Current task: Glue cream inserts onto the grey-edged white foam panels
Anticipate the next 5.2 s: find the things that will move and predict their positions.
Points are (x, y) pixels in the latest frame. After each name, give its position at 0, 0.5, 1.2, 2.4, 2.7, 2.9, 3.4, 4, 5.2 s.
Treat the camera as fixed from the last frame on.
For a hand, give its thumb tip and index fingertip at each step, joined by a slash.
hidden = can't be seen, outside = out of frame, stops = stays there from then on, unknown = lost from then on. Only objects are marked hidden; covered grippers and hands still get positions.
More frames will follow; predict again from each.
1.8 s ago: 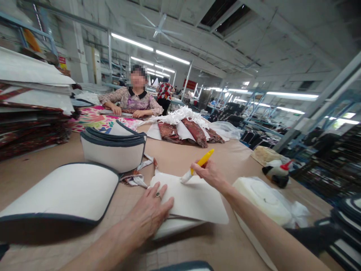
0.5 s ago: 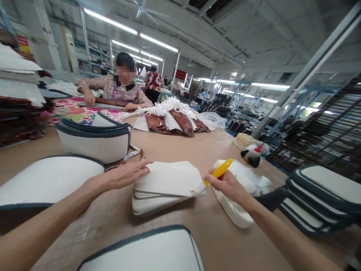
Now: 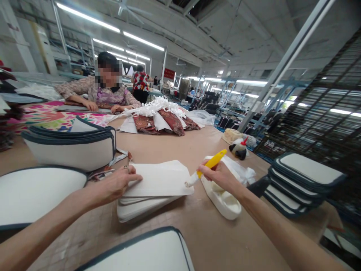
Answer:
yellow-handled glue brush: (207, 167) (147, 148) (216, 200) (202, 231) outside hidden outside (254, 220) (188, 172)
cream insert sheet: (157, 180) (157, 180) (157, 180) (157, 180) (157, 180) (157, 180) (157, 180) (157, 180) (155, 171)
left hand: (125, 182)/(141, 183) (117, 195)/(131, 195) outside unknown
right hand: (200, 167)/(202, 173) (141, 147)/(144, 154) (196, 197)/(195, 194) (188, 230)/(194, 232) outside unknown

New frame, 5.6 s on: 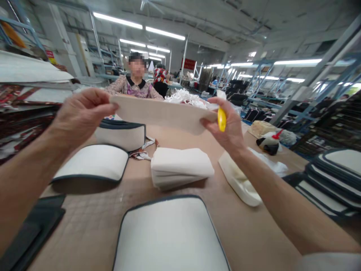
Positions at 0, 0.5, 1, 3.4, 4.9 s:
yellow-handled glue brush: (222, 114) (272, 214) (236, 210) (231, 217) (222, 221)
cream insert sheet: (162, 114) (187, 236) (186, 251) (162, 247) (167, 242)
left hand: (125, 112)/(120, 111) (87, 250)/(99, 224) outside/(111, 232) unknown
right hand: (204, 125)/(208, 107) (237, 224)/(233, 176) (210, 226)/(215, 181) (217, 221)/(215, 202) (211, 237)/(209, 224)

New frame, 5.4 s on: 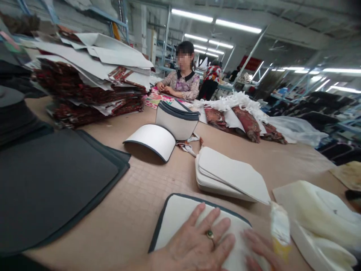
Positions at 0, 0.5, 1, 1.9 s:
yellow-handled glue brush: (258, 244) (239, 236) (238, 247) outside
left hand: (230, 269)/(233, 238) (216, 248)/(216, 231) (192, 234)/(203, 211) (239, 259)/(257, 253)

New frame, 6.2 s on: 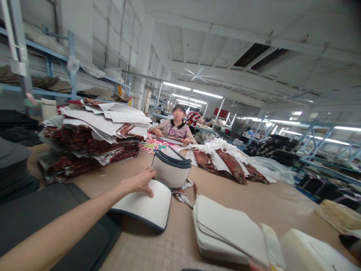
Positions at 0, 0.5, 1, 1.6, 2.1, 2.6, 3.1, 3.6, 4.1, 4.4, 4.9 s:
yellow-handled glue brush: hidden (286, 269) outside outside (264, 234) (263, 214) (243, 206) (242, 189) (222, 193) (253, 203) (268, 203)
cream insert sheet: (231, 229) (231, 229) (231, 229) (231, 229) (226, 219) (234, 221) (228, 222) (230, 225) stops
grey-edged white foam panel: (144, 202) (140, 189) outside outside stops
grey-edged white foam panel: hidden (132, 213) (135, 193) stops
left hand: (153, 195)/(155, 181) (145, 186)/(145, 188) outside/(222, 244) (207, 245)/(216, 237) (222, 201)/(218, 191) (238, 246)/(222, 201) (232, 252)/(227, 211) (214, 239)/(221, 229) (217, 240)/(222, 231) (212, 239)/(220, 229) (218, 215)/(222, 208)

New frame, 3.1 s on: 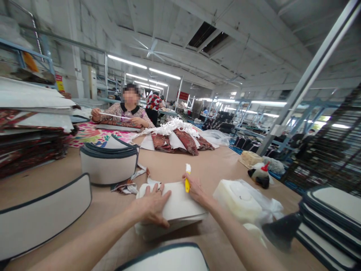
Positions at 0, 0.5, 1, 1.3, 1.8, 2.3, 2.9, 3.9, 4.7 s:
yellow-handled glue brush: (187, 180) (179, 168) (163, 177) (192, 176) (199, 174) (161, 199) (175, 194) (200, 239) (165, 254)
left hand: (170, 233)/(171, 192) (156, 227)/(164, 212) (158, 227)/(165, 214) (156, 226)/(165, 212) (154, 204)/(162, 193) (148, 202)/(157, 186) (144, 209)/(156, 208) outside outside
right hand: (181, 183)/(182, 181) (171, 165)/(172, 171) (158, 177)/(160, 182) (185, 177)/(188, 182) (189, 175)/(192, 181) (154, 202)/(159, 208) (168, 196)/(171, 202) (179, 241)/(181, 243) (155, 256)/(159, 269)

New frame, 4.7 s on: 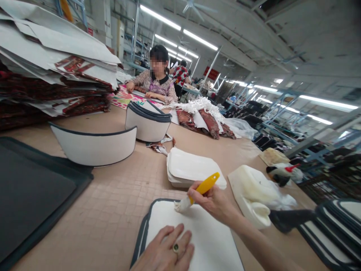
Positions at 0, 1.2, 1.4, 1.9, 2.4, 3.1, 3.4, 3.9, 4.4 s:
yellow-handled glue brush: (197, 192) (185, 242) (200, 247) (275, 251) (355, 236) (226, 172) (229, 163) (315, 217) (291, 247)
cream insert sheet: (196, 167) (196, 167) (196, 167) (196, 167) (196, 167) (195, 164) (198, 157) (228, 199) (225, 246)
left hand: (185, 257)/(193, 249) (185, 213)/(187, 196) (186, 216)/(189, 196) (189, 212)/(188, 194) (195, 206)/(197, 188) (177, 167)/(181, 161) (176, 154)/(176, 154) (181, 180)/(175, 175) (166, 246)/(167, 225)
right hand: (190, 191)/(192, 199) (168, 243)/(176, 254) (185, 245)/(192, 260) (260, 243)/(261, 252) (324, 219)/(300, 206) (215, 180)/(214, 165) (226, 167)/(220, 155) (278, 211)/(276, 181) (267, 244)/(264, 214)

